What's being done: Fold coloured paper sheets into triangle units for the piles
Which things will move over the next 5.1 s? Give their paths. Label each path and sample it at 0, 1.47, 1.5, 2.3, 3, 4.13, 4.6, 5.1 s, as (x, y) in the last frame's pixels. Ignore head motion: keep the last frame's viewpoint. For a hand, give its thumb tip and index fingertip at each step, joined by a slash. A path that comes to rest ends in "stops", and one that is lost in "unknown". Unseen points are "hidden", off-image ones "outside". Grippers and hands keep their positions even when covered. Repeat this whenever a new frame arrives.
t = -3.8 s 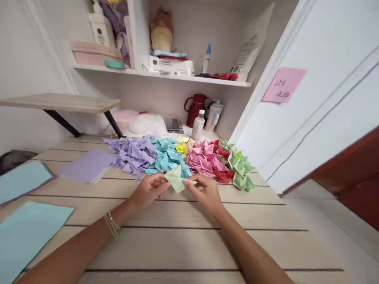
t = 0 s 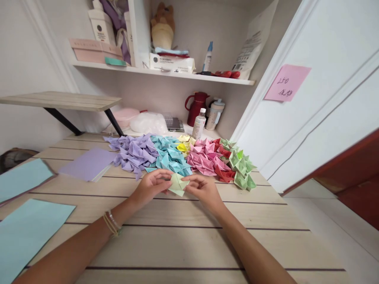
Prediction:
left hand: (171, 183)/(173, 175) (173, 185)/(173, 183) (173, 185)/(173, 183) (175, 193)/(176, 183) (174, 187)/(177, 184) (174, 187)/(176, 187) (173, 188)/(175, 190) (173, 186)/(174, 190)
right hand: (183, 189)/(182, 182) (181, 186)/(178, 180) (181, 186)/(178, 180) (183, 191)/(176, 180) (179, 191)/(173, 182) (182, 189)/(180, 182) (181, 189)/(178, 188) (182, 191)/(178, 190)

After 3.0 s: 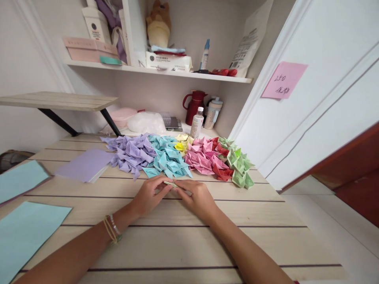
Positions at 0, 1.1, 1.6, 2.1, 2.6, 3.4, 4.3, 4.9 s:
light green folded paper: (170, 184) (174, 187) (173, 190) (173, 190) (170, 189) (171, 195) (174, 192) (173, 185)
right hand: (177, 191)/(170, 182) (180, 188)/(178, 182) (179, 188)/(176, 187) (180, 190)/(176, 190) (177, 187)/(175, 186) (175, 192)/(174, 195) (177, 188)/(176, 192) (176, 190)/(175, 189)

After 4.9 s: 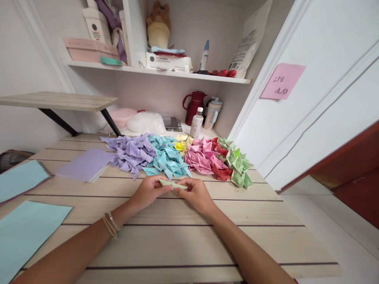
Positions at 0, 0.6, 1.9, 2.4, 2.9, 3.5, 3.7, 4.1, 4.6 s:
light green folded paper: (173, 185) (171, 178) (252, 181) stops
light blue paper sheet: (26, 234) (26, 234) (26, 234) (108, 200) (170, 174) (168, 161) (168, 159) (164, 159) (167, 162)
left hand: (172, 189)/(172, 185) (170, 187)/(168, 170) unknown
right hand: (176, 190)/(175, 189) (182, 184)/(178, 184) (97, 213)/(88, 211) unknown

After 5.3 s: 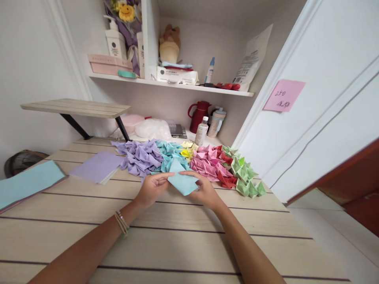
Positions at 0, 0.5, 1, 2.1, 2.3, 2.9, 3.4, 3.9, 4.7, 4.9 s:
light blue paper sheet: (182, 180) (181, 176) (180, 172) (174, 173) (176, 173) (182, 183) (184, 186) (183, 194) (182, 197) (176, 192)
left hand: (174, 183)/(175, 176) (171, 180)/(174, 175) (175, 185)/(176, 179) (170, 178)/(169, 181) (172, 179)/(172, 181) (177, 188)/(177, 187) (176, 189)/(178, 189) (178, 186)/(178, 184) (176, 185)/(177, 187) (174, 182)/(173, 181)
right hand: (185, 191)/(180, 176) (185, 189)/(182, 184) (185, 181)/(189, 181) (186, 187)/(179, 179) (183, 191)/(181, 179) (187, 182)/(185, 176) (185, 187)/(182, 176) (184, 187)/(184, 178) (188, 193)/(176, 186) (185, 190)/(178, 186)

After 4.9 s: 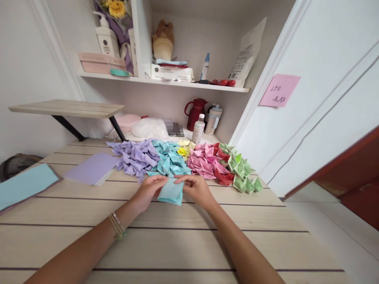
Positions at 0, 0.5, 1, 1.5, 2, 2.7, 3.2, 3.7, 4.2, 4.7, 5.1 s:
light blue paper sheet: (171, 192) (172, 183) (174, 186) (171, 187) (171, 188) (169, 185) (171, 188) (169, 183) (174, 186) (173, 188) (173, 190)
left hand: (170, 181)/(169, 180) (170, 181)/(171, 176) (171, 190)/(171, 183) (167, 179)/(167, 177) (171, 186)/(167, 184) (167, 178)/(169, 171) (170, 181)/(173, 178) (168, 179)/(166, 176) (172, 186)/(171, 182) (170, 182)/(171, 179) (172, 192)/(174, 182)
right hand: (181, 189)/(174, 186) (183, 190)/(177, 180) (181, 182)/(181, 185) (178, 188)/(178, 183) (175, 185)/(177, 186) (178, 188)/(177, 179) (178, 182)/(182, 178) (179, 187)/(177, 178) (180, 183)/(185, 176) (180, 194)/(177, 181) (179, 186)/(179, 185)

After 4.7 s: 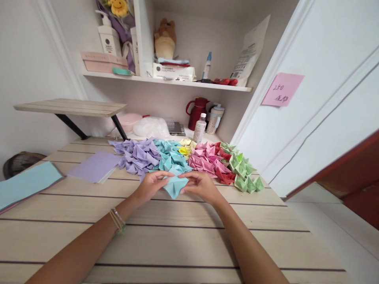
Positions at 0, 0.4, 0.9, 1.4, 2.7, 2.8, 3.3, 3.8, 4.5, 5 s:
light blue paper sheet: (175, 186) (175, 188) (171, 185) (170, 192) (176, 182) (176, 180) (175, 179) (173, 180) (174, 185) (174, 184)
left hand: (171, 180)/(173, 177) (174, 190)/(175, 181) (172, 182)/(169, 169) (172, 180)/(170, 185) (173, 181)/(171, 173) (171, 180)/(170, 172) (170, 180)/(169, 176) (173, 183)/(173, 183) (170, 181)/(172, 185) (172, 185)/(170, 183)
right hand: (182, 193)/(179, 179) (181, 184)/(181, 184) (177, 187)/(179, 176) (177, 188)/(178, 184) (181, 181)/(181, 169) (181, 184)/(181, 168) (180, 182)/(181, 176) (179, 184)/(175, 178) (180, 183)/(177, 185) (178, 183)/(178, 191)

